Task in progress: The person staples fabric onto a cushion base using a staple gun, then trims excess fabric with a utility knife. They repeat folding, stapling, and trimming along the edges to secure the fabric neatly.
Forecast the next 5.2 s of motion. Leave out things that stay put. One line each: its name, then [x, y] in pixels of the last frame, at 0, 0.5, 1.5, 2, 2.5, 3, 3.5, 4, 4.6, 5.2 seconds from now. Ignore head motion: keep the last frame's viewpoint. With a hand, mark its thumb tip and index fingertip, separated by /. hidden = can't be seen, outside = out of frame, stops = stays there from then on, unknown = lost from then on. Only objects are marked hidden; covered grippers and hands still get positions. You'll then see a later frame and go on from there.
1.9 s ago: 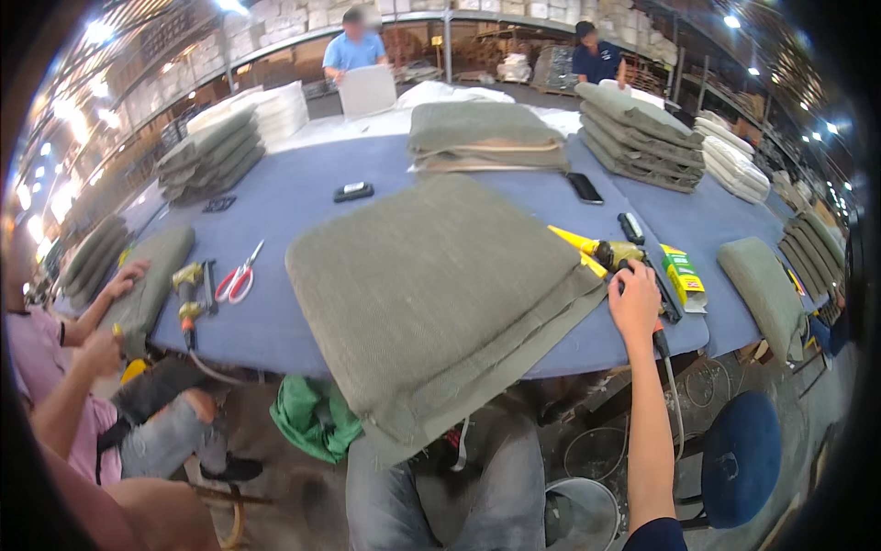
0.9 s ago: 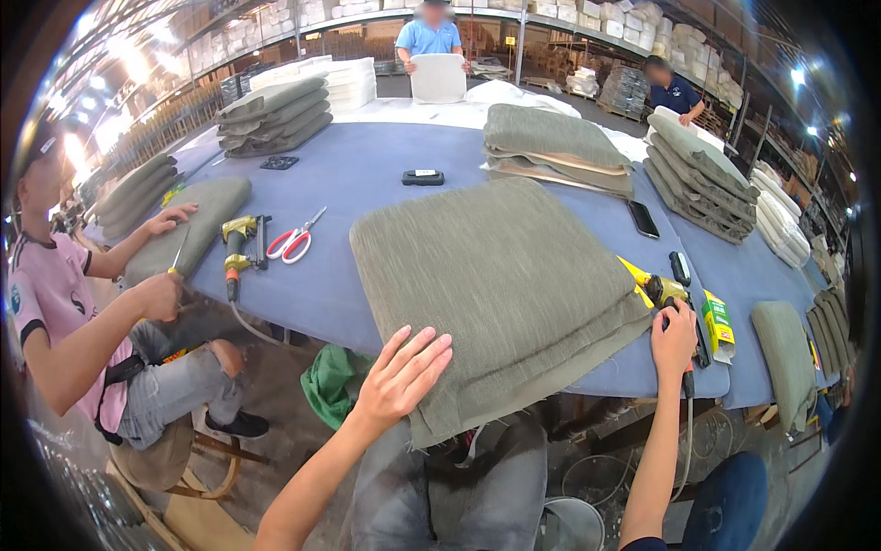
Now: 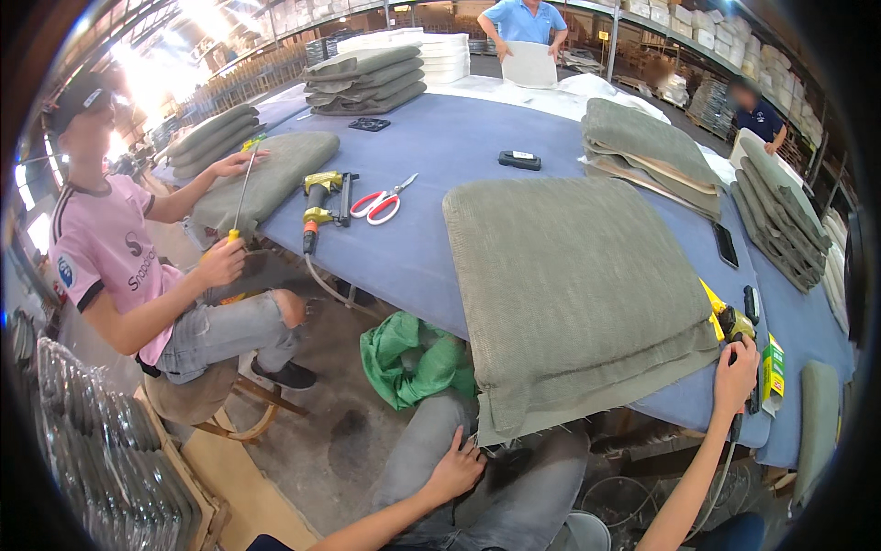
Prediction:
left hand: [475, 473]/[477, 459] [493, 478]/[499, 468] [495, 476]/[505, 462] [506, 362]/[552, 338] [508, 376]/[534, 357] [506, 374]/[521, 350] [508, 361]/[545, 339] [503, 365]/[520, 337] [510, 390]/[496, 309] [516, 389]/[529, 325]
right hand: [732, 350]/[734, 351] [738, 348]/[740, 350] [747, 374]/[744, 372] [518, 422]/[495, 425] [517, 390]/[486, 420] [508, 402]/[484, 432] [539, 374]/[490, 396] [507, 388]/[478, 414] [505, 391]/[474, 397] [728, 353]/[734, 351]

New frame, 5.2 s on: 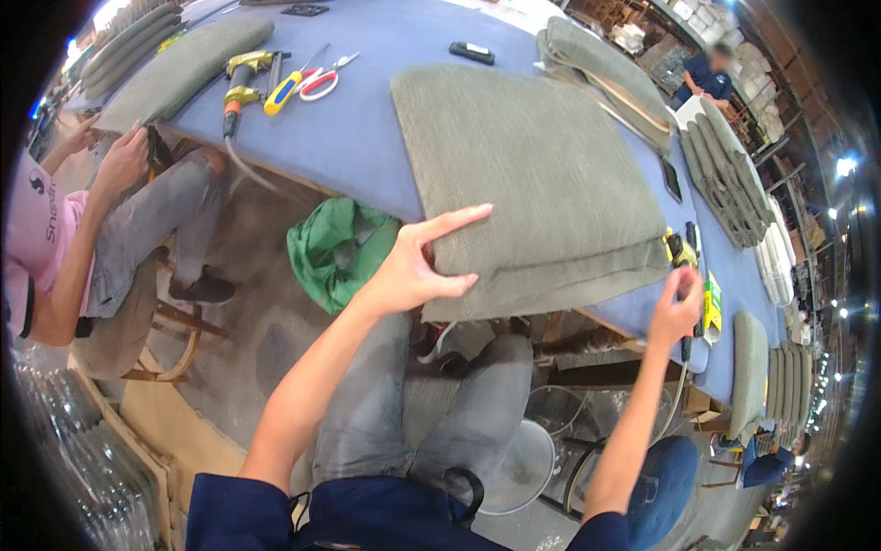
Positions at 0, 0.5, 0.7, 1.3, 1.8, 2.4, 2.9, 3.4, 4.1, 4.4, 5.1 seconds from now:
grey-green fabric-covered seat cushion: [530, 193] [528, 183] [532, 180] [532, 179] [522, 193] [520, 187] [519, 196] [552, 207] stops
yellow and black pneumatic staple gun: [684, 264] [682, 268] [681, 269] [688, 273] [638, 374] [484, 363] [478, 369] [490, 369] [469, 348] [462, 350] [493, 353]
left hand: [471, 283]/[486, 211] [463, 280]/[481, 211] [463, 279]/[481, 207] [462, 278]/[480, 205] [448, 275]/[468, 210] [448, 283]/[477, 217] [438, 292]/[474, 228] [394, 296]/[452, 203] [441, 244]/[503, 224] [450, 251]/[500, 227] [422, 236]/[514, 217]
right hand: [677, 272]/[681, 272] [672, 277]/[676, 275] [671, 278]/[677, 267] [682, 269]/[699, 259] [636, 361]/[627, 370] [445, 375]/[449, 377] [435, 383]/[440, 373] [445, 378]/[450, 373] [433, 362]/[449, 347] [422, 368]/[436, 346] [451, 361]/[469, 342]

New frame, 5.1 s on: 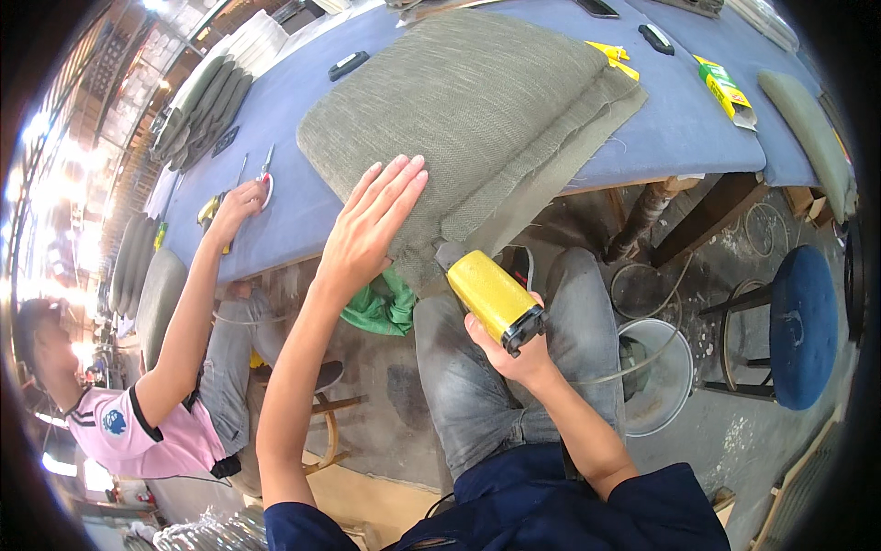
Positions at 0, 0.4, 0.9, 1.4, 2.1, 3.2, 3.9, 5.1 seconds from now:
yellow and black pneumatic staple gun: [490, 298] [487, 287] [500, 286] [498, 278] [516, 281] [684, 105] stops
long yellow-handled screwdriver: [624, 69] [624, 69] [624, 69] [624, 69] [624, 69] hidden [656, 4] [509, 310]
left hand: [386, 240]/[424, 173] [418, 232]/[430, 216] [396, 232]/[416, 200] [397, 233]/[405, 196] [406, 267]/[361, 232] [455, 301]/[444, 291] [465, 307]/[456, 311] [463, 291]/[450, 284]
right hand: [468, 324]/[470, 299] [465, 314]/[468, 290] [473, 315]/[472, 312] [475, 305]/[475, 290] [491, 311]/[498, 287] [601, 71]/[599, 59] [639, 55]/[642, 58] [514, 336]/[521, 329]

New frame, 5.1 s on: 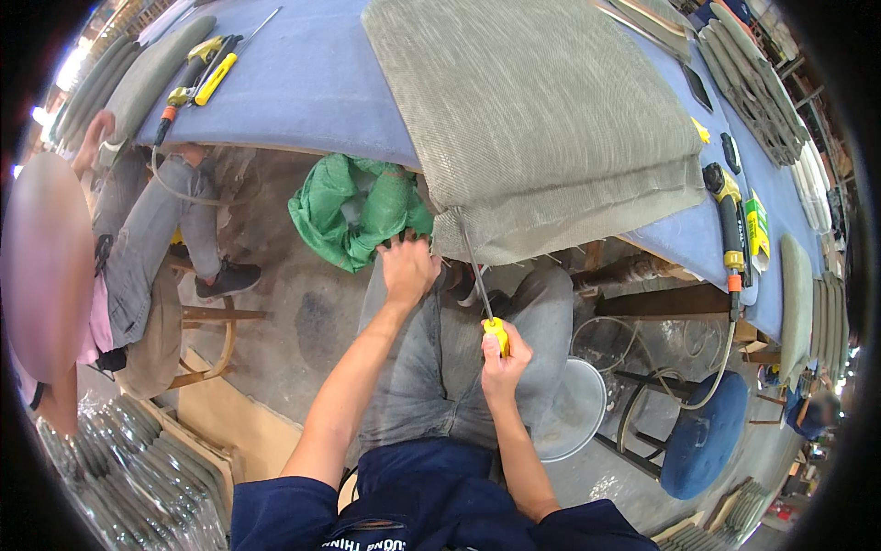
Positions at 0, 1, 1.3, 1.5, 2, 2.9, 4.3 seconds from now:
long yellow-handled screwdriver: [485, 300] [489, 299] [473, 282] [458, 262] [445, 253] [446, 265] [449, 245]
right hand: [483, 331]/[488, 325] [486, 330]/[498, 319] [463, 309]/[470, 303] [448, 292]/[447, 283] [436, 276]/[440, 266] [444, 277]/[448, 279] [454, 265]/[448, 275]

